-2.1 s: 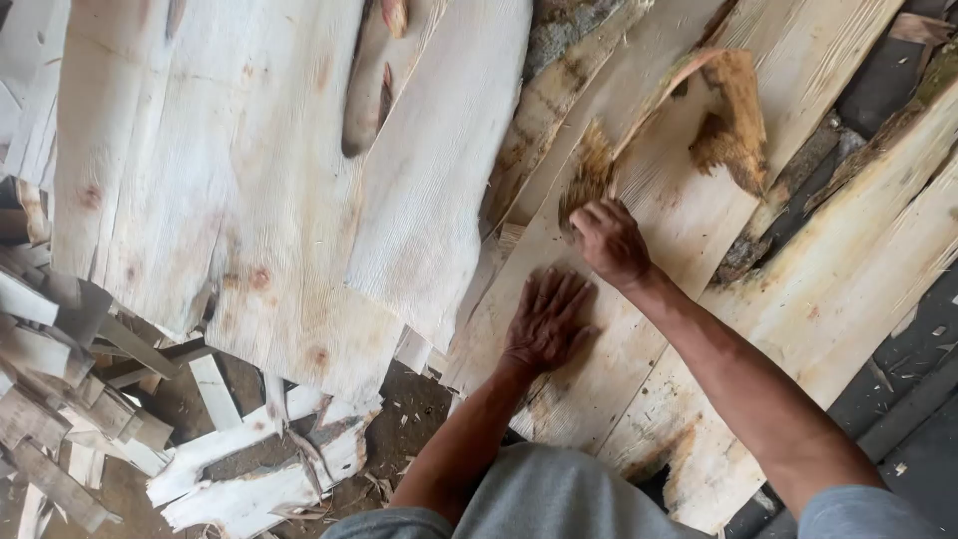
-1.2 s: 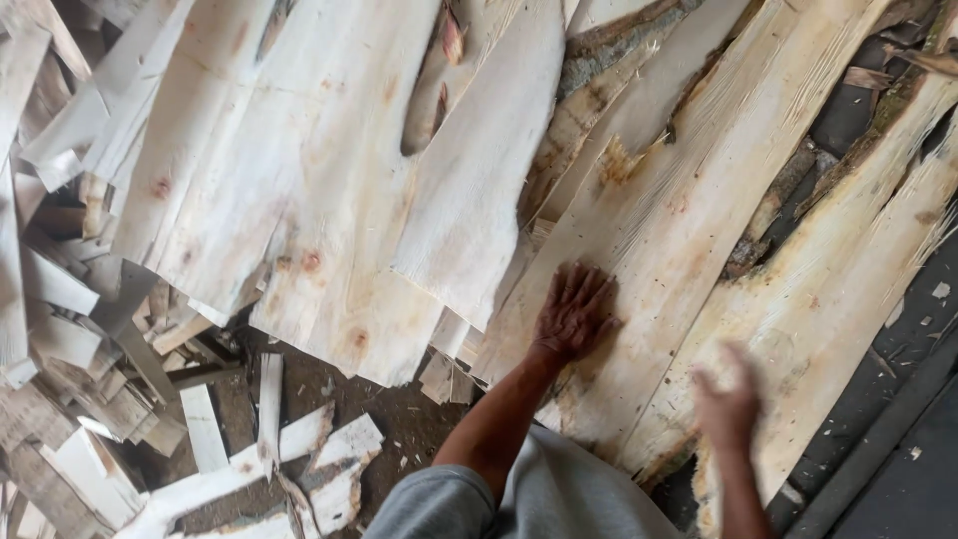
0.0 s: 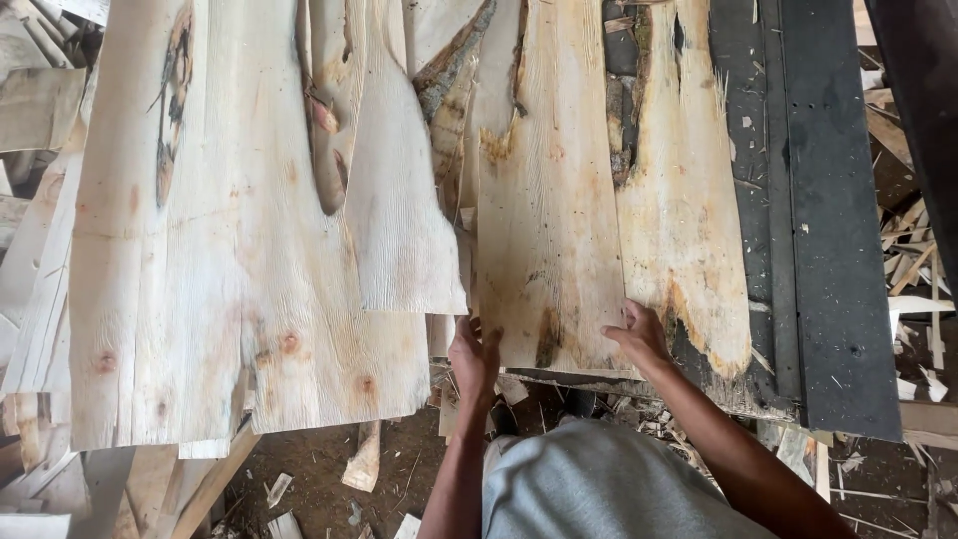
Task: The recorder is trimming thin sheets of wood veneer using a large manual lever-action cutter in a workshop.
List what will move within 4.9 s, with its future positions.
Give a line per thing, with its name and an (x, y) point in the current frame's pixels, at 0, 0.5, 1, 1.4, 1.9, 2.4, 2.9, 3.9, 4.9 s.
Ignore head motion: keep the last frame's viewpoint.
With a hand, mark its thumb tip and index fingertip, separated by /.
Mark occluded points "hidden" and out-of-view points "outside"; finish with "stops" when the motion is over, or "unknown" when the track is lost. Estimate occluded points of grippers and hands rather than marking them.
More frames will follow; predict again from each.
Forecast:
long pale veneer sheet: (554, 195) (553, 204) (564, 199) (605, 218) (582, 214) (627, 232) (795, 238) (766, 331) (822, 284)
left hand: (498, 327)/(476, 310) (503, 312)/(504, 323) (546, 280)/(544, 288) (536, 288)/(544, 323) (523, 286)/(533, 276) (622, 309)/(618, 294) (856, 410)/(815, 321) (637, 357)/(623, 344) (659, 389)/(625, 365)
right hand: (601, 329)/(625, 298) (575, 380)/(595, 322) (610, 334)/(615, 305) (687, 355)/(694, 330) (633, 373)/(648, 335) (623, 405)/(641, 361) (643, 398)/(634, 393) (646, 470)/(690, 418) (799, 455)/(774, 437)

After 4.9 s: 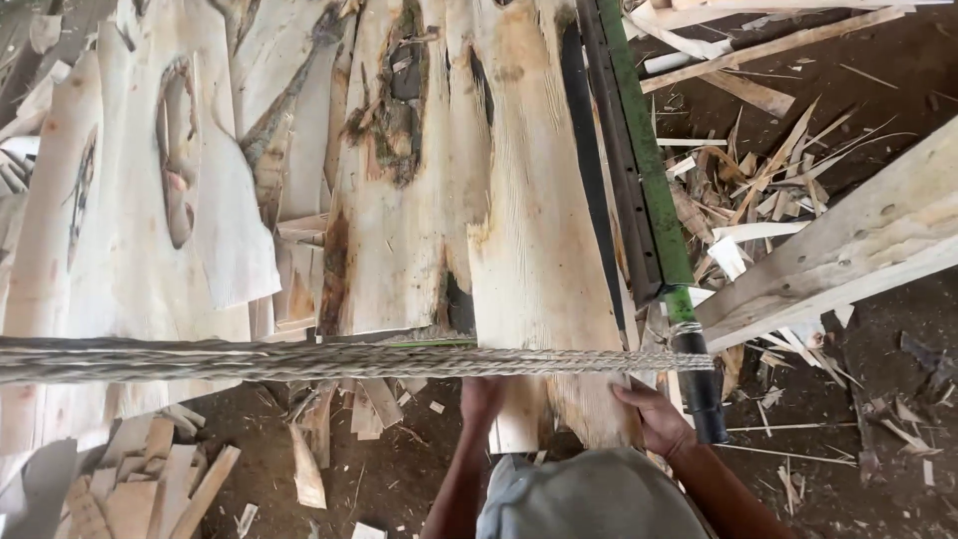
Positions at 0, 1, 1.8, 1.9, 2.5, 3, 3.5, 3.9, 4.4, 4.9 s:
long pale veneer sheet: (539, 232) (547, 247) (550, 252) (553, 251) (564, 259) (565, 234) (565, 220) (571, 208) (574, 207) (546, 211)
green cutter lever with blade: (641, 165) (658, 163) (638, 174) (639, 173) (638, 186) (648, 181) (637, 188) (649, 200) (642, 214) (659, 205)
left hand: (498, 357)/(476, 345) (497, 362)/(509, 361) (520, 378)/(522, 382) (522, 375)/(524, 386) (530, 387)/(525, 384) (533, 344)/(528, 348) (527, 328)/(530, 331) (526, 273)/(534, 277) (530, 276)/(535, 278) (518, 294)/(504, 290)
right hand: (618, 389)/(606, 380) (685, 384)/(693, 335) (670, 397)/(676, 356) (672, 399)/(674, 364) (668, 392)/(682, 354) (672, 385)/(687, 355) (660, 388)/(675, 351) (672, 390)/(693, 356) (667, 413)/(678, 388) (683, 388)/(696, 364)

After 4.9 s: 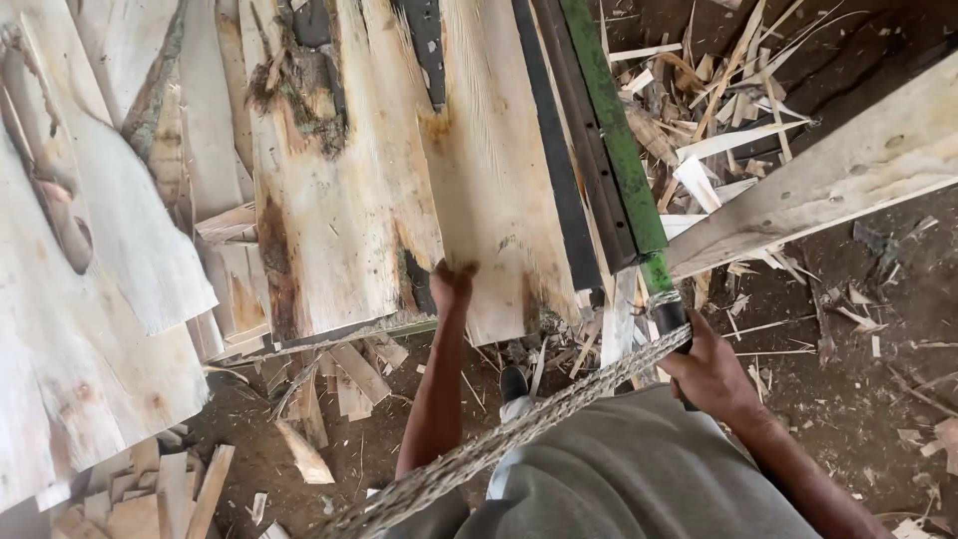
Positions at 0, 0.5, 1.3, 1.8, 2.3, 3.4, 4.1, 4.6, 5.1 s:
long pale veneer sheet: (491, 165) (490, 167) (489, 163) (469, 151) (485, 163) (478, 203) (500, 202) (516, 222) (559, 199)
green cutter lever with blade: (614, 150) (621, 148) (623, 144) (631, 141) (618, 146) (607, 112) (600, 113) (600, 113) (600, 125)
left hand: (475, 264)/(461, 260) (572, 285)/(516, 247) (561, 285)/(528, 242) (497, 267)/(489, 234) (420, 293)/(389, 251) (463, 292)/(461, 309) (486, 310)/(458, 282) (477, 341)/(486, 314) (550, 309)/(538, 287)
right hand: (657, 356)/(668, 324) (648, 353)/(663, 319) (639, 356)/(652, 309) (643, 353)/(659, 304) (652, 356)/(660, 313) (655, 347)/(657, 325) (652, 349)/(655, 316) (673, 347)/(667, 315) (660, 346)/(658, 314)

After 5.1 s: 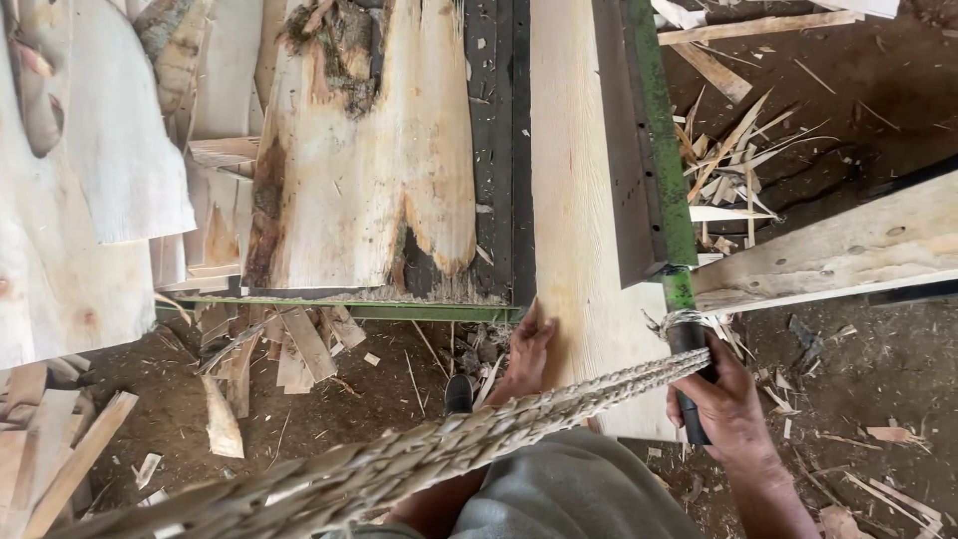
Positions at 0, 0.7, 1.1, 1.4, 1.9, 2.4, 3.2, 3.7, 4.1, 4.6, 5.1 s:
long pale veneer sheet: (581, 217) (580, 185) (580, 187) (578, 186) (578, 197) (581, 206) (581, 205) (565, 214) (566, 221) (565, 209) (570, 211)
green cutter lever with blade: (659, 150) (651, 156) (650, 163) (636, 170) (634, 177) (640, 180) (639, 184) (659, 208) (670, 223) stops
left hand: (552, 320)/(540, 298) (576, 264)/(556, 246) (573, 259)/(555, 241) (571, 262)/(556, 242) (570, 267)/(554, 232) (577, 270)/(559, 231) (569, 273)/(562, 232) (557, 273)/(545, 256) (559, 268)/(552, 276) (577, 278)/(540, 249) (575, 294)/(553, 238)
right hand: (673, 369)/(674, 339) (663, 375)/(663, 345) (650, 372)/(654, 344) (632, 370)/(643, 346) (634, 372)/(648, 343) (637, 368)/(655, 349) (639, 376)/(656, 358) (664, 371)/(672, 341) (616, 342)/(630, 336) (611, 332)/(603, 339) (618, 343)/(617, 343)

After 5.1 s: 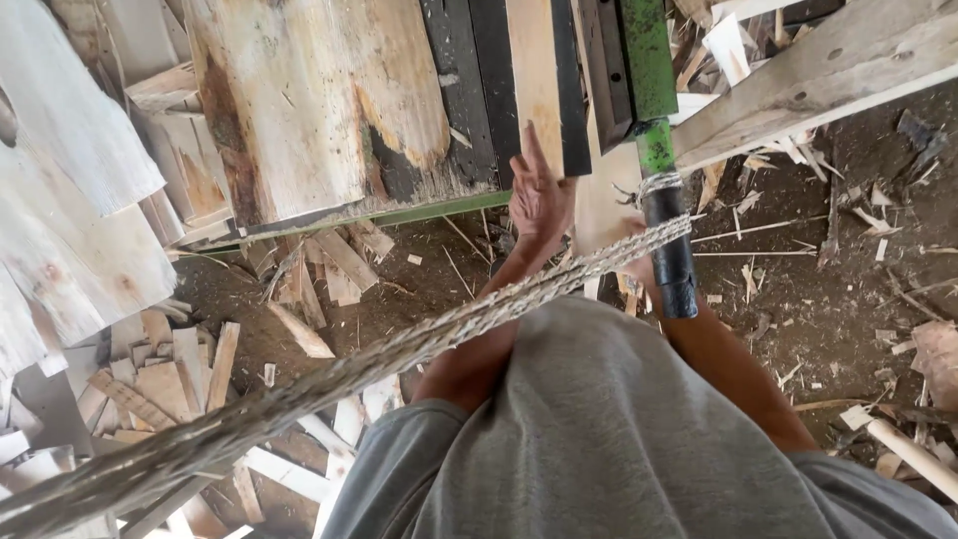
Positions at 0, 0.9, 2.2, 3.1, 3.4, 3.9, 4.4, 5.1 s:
long pale veneer sheet: (536, 90) (520, 11) (481, 23) (432, 68) (342, 95) (289, 161) (308, 151) (358, 76)
green cutter lever with blade: (645, 82) (645, 82) (645, 82) (645, 82) (645, 82) (625, 47) (610, 76) (601, 3)
notched pale veneer offcut: (606, 187) (718, 86) (269, 16) stops
left hand: (559, 187)/(519, 129) (533, 184)/(519, 183) (498, 194)/(503, 183) (472, 180)/(473, 164) (411, 139)/(410, 129) (422, 121)/(419, 117) (441, 108)/(440, 113) (416, 187)/(416, 183)
right hand: (624, 230)/(625, 230) (726, 255)/(746, 260) (689, 117)/(675, 118) (532, 238)/(533, 211) (575, 228)/(584, 202) (638, 236)/(644, 208) (644, 235)/(640, 226) (630, 240)/(645, 220)

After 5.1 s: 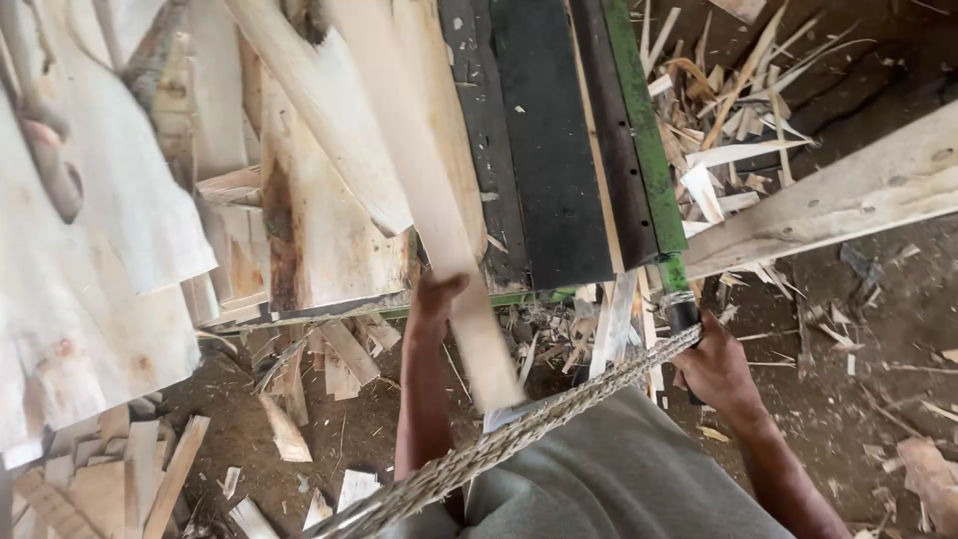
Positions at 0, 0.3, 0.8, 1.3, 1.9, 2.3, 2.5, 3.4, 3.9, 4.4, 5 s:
long pale veneer sheet: (419, 180) (441, 207) (449, 204) (411, 245) (359, 217) (322, 205) (326, 191) (325, 222) (343, 274) (339, 392) outside
left hand: (463, 279)/(459, 274) (404, 309)/(394, 309) (421, 290)/(444, 286) (356, 336)/(364, 328) (341, 217)/(357, 217) (290, 211)/(276, 213) (290, 196)/(277, 192) (308, 227)/(305, 227) (318, 283)/(312, 282) (354, 402)/(345, 394) outside
right hand: (672, 339)/(682, 320) (669, 339)/(679, 329) (674, 345)/(690, 338) (672, 350)/(691, 339) (692, 360)/(692, 363) (703, 350)/(700, 346) (687, 348)/(686, 346) (668, 344)/(684, 321) (712, 314)/(667, 303) (641, 326)/(651, 323) (327, 490)/(312, 461)

